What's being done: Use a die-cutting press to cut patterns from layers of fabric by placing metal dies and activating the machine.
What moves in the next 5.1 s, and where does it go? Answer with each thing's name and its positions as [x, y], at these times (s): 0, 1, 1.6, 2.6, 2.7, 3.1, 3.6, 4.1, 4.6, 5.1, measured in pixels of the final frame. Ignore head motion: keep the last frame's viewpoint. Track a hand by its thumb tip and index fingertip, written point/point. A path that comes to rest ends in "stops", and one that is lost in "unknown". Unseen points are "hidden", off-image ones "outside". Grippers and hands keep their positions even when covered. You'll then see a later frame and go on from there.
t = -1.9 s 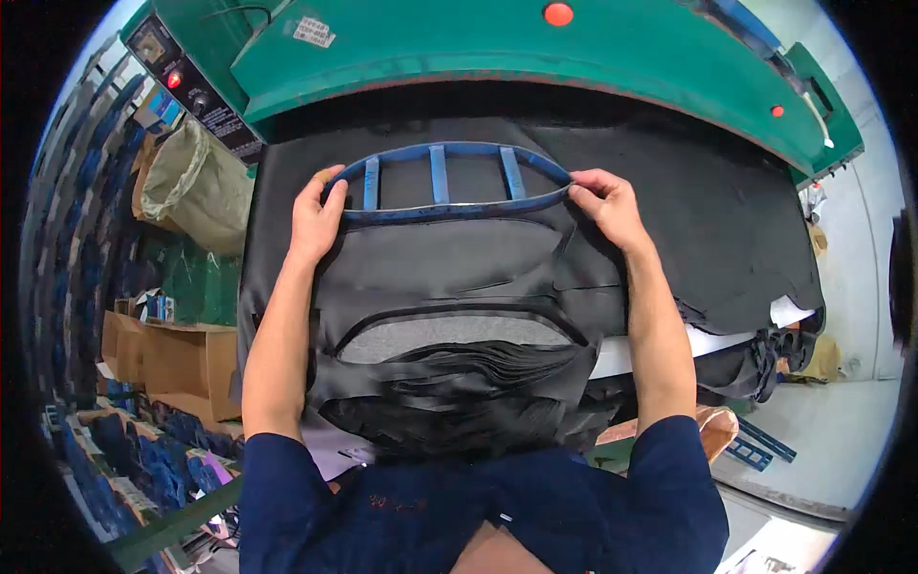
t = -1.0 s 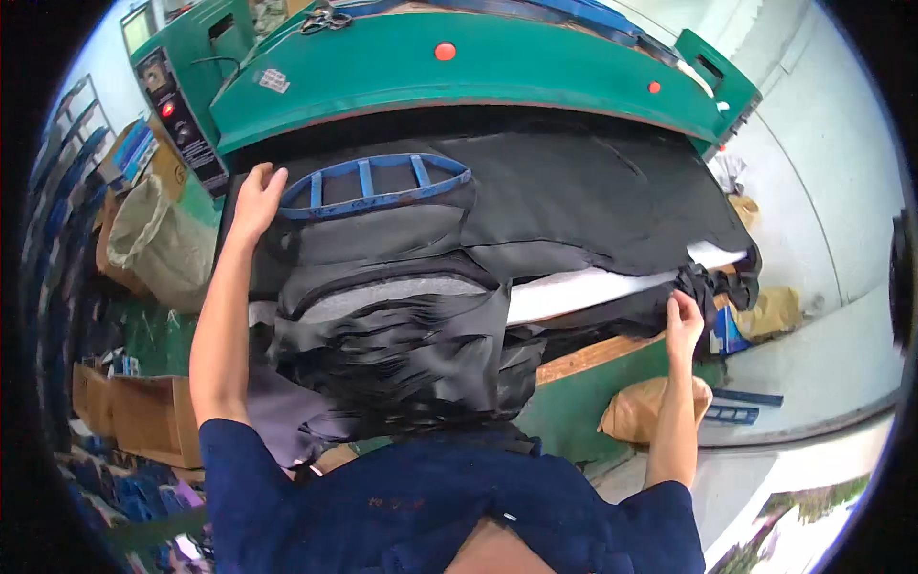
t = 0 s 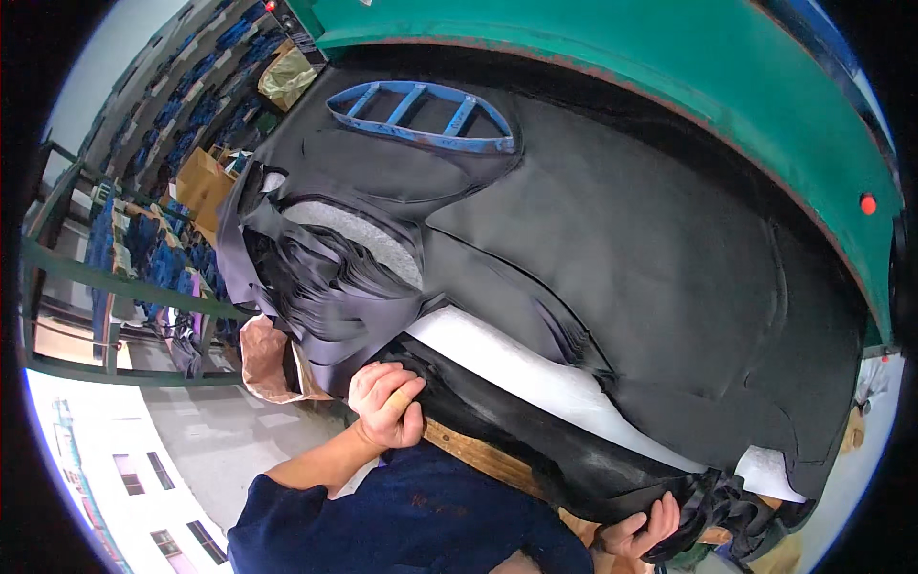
stack of black fabric layers: [538, 273] [505, 289] [422, 274] stops
wooden sliding press table: [485, 459] [478, 415] [507, 401] [552, 411] [530, 427] [514, 402] [528, 398] [503, 452] [468, 492] [381, 429]
left hand: [417, 402]/[419, 383] [423, 337]/[420, 319] [512, 71]/[504, 66] [504, 354]/[495, 348] [507, 359]/[498, 352] [531, 369]/[525, 351] [544, 376]/[546, 353] [518, 421]/[509, 409] [469, 469]/[480, 445] [357, 138]/[359, 137]
right hand: [641, 516]/[661, 501] [673, 462]/[681, 452] [857, 271]/[851, 277] [607, 451]/[615, 433] [552, 453]/[563, 434] [523, 392]/[545, 371] [541, 386]/[566, 376] [516, 437]/[539, 424] [487, 482]/[510, 468] [407, 243]/[437, 223]

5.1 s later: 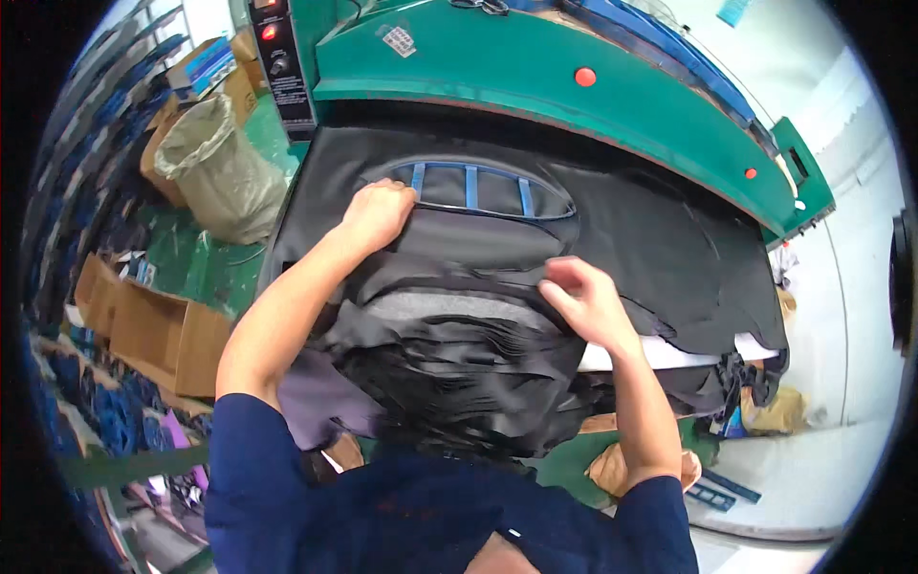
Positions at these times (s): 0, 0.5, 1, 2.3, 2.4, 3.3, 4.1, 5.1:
long blue oval cutting die: [472, 189] [461, 185] [468, 180] [447, 142] [447, 144] [502, 154] [538, 135] [450, 141]
stack of black fabric layers: [552, 265] [552, 265] [552, 265] [552, 265] [552, 265] [552, 265] [513, 278] [517, 270]
left hand: [411, 207]/[408, 205] [409, 203]/[405, 199] [382, 205]/[383, 151] [363, 183]/[346, 143] [362, 183]/[347, 144] [385, 148]/[382, 128] [481, 387]/[499, 374] [369, 134]/[352, 123]
right hand: [549, 291]/[554, 271] [495, 208]/[508, 203] [469, 197]/[487, 193] [440, 150]/[458, 145] [439, 149]/[457, 145] [509, 164]/[528, 160] [550, 141]/[568, 139] [535, 147]/[544, 138]

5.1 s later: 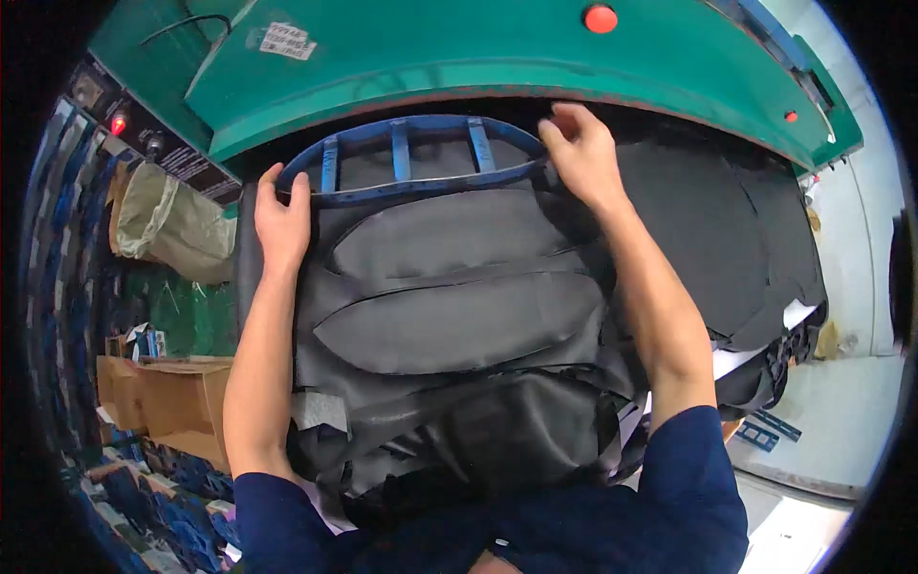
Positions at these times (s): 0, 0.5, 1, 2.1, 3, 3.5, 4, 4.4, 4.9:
stack of black fabric layers: [524, 287] [524, 287] [524, 287] [524, 287] [646, 264] [604, 279] [593, 260] [646, 275] [646, 275]
wooden sliding press table: hidden hidden hidden [667, 452] [680, 432] [679, 434] [672, 430] [702, 420] [702, 420]
left hand: [298, 176]/[275, 165] [306, 181]/[278, 165] [302, 178]/[277, 161] [266, 175]/[256, 164] [576, 459]/[581, 452] [574, 465]/[575, 455] [584, 437]/[585, 435] [600, 420]/[611, 400] [595, 128]/[624, 66]
right hand: [532, 129]/[541, 110] [577, 144]/[572, 124] [552, 157]/[545, 140] [711, 329]/[709, 309] [733, 380]/[740, 377] [730, 387]/[735, 381] [730, 364]/[733, 361] [786, 275]/[793, 261] [782, 151]/[801, 142]

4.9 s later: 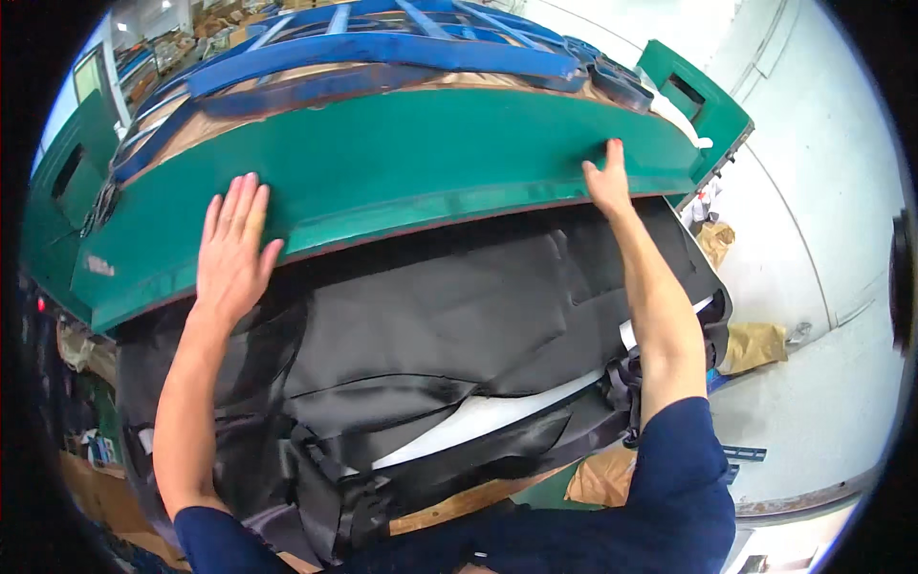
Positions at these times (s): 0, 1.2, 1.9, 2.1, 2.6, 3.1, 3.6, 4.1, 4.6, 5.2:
small rounded-square cutting die: hidden [586, 75] [536, 153] [207, 347] [150, 419] [164, 410] [167, 406] [178, 425] [167, 413] [169, 469]
stack of black fabric layers: [430, 352] [355, 348] [315, 348] stops
wooden sliding press table: [459, 504] [459, 504] [459, 504] [459, 504] [459, 504] [455, 484] [472, 489] [455, 487] [468, 474] [531, 482]
left hand: [270, 244]/[261, 186] [435, 482]/[410, 469] [312, 484]/[290, 456] [187, 451]/[179, 420] [161, 415]/[146, 389] [166, 418]/[161, 404] [161, 414]/[157, 401] [163, 429]/[162, 421] [149, 423]/[138, 407] [380, 477]/[373, 463]
right hand: [584, 162]/[613, 139] [592, 92]/[602, 88] [579, 245]/[589, 229] [290, 395]/[275, 380] [199, 442]/[189, 423] [395, 427]/[406, 427] [381, 426]/[389, 418] [399, 451]/[399, 450] [408, 464]/[413, 467] [383, 460]/[391, 450]

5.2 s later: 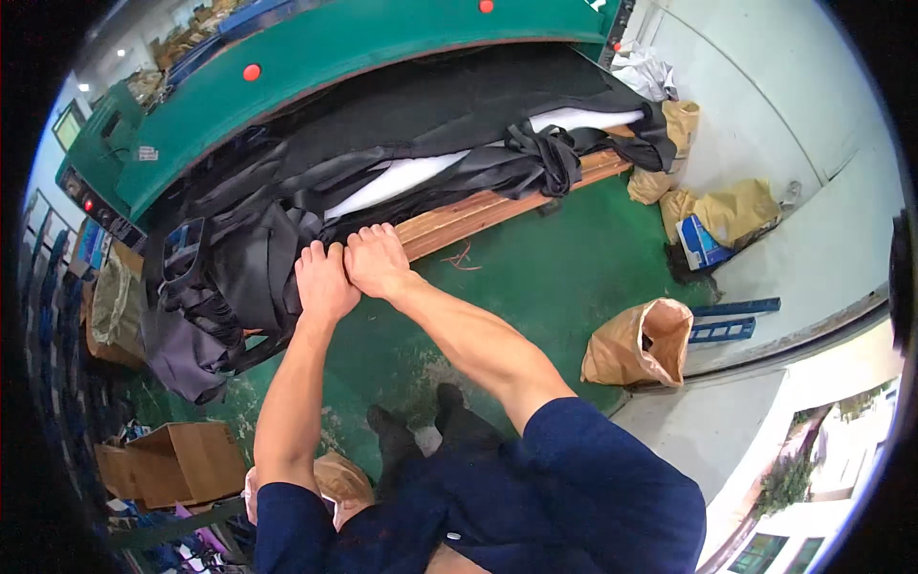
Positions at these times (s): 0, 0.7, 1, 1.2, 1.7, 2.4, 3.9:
long blue oval cutting die: [201, 174] [201, 174] [201, 174] [201, 174] [201, 174] [219, 174] [224, 171]
small rounded-square cutting die: [184, 251] [184, 251] [178, 264] [176, 270] [142, 241] [153, 246] [154, 242]
wooden sliding press table: [459, 220] [417, 334] hidden hidden hidden hidden hidden
left hand: [349, 269]/[342, 253] [282, 309]/[275, 265] [206, 330]/[205, 284] [206, 330]/[209, 283] [163, 267]/[158, 228] [174, 271]/[173, 236] [172, 269]/[173, 233]
right hand: [351, 251]/[360, 249] [398, 308]/[398, 298] [428, 301]/[431, 301] [438, 291]/[442, 294] [253, 185]/[253, 183] [199, 200]/[209, 192] [225, 169]/[242, 165]

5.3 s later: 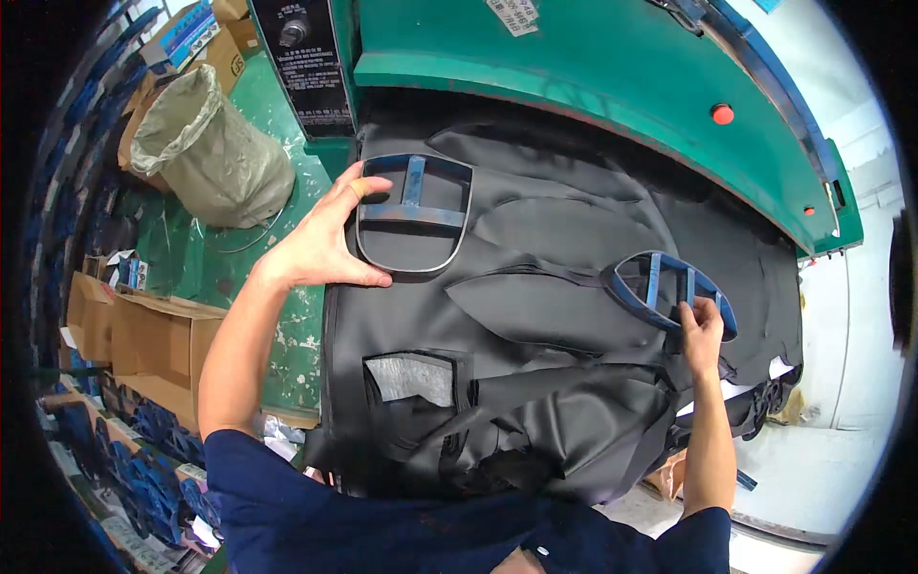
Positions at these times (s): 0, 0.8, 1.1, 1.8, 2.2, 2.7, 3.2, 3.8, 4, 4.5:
long blue oval cutting die: [671, 294] [667, 292] [668, 292] [671, 289] [673, 285] [678, 301] [847, 211] outside outside hidden
right hand: [683, 304]/[686, 304] [683, 301]/[686, 304] [682, 300]/[687, 302] [679, 294]/[685, 294] [680, 287]/[686, 288] [679, 294]/[691, 278] [787, 262]/[831, 224] [699, 413]/[707, 406] [686, 421]/[691, 416] [689, 419]/[690, 414]

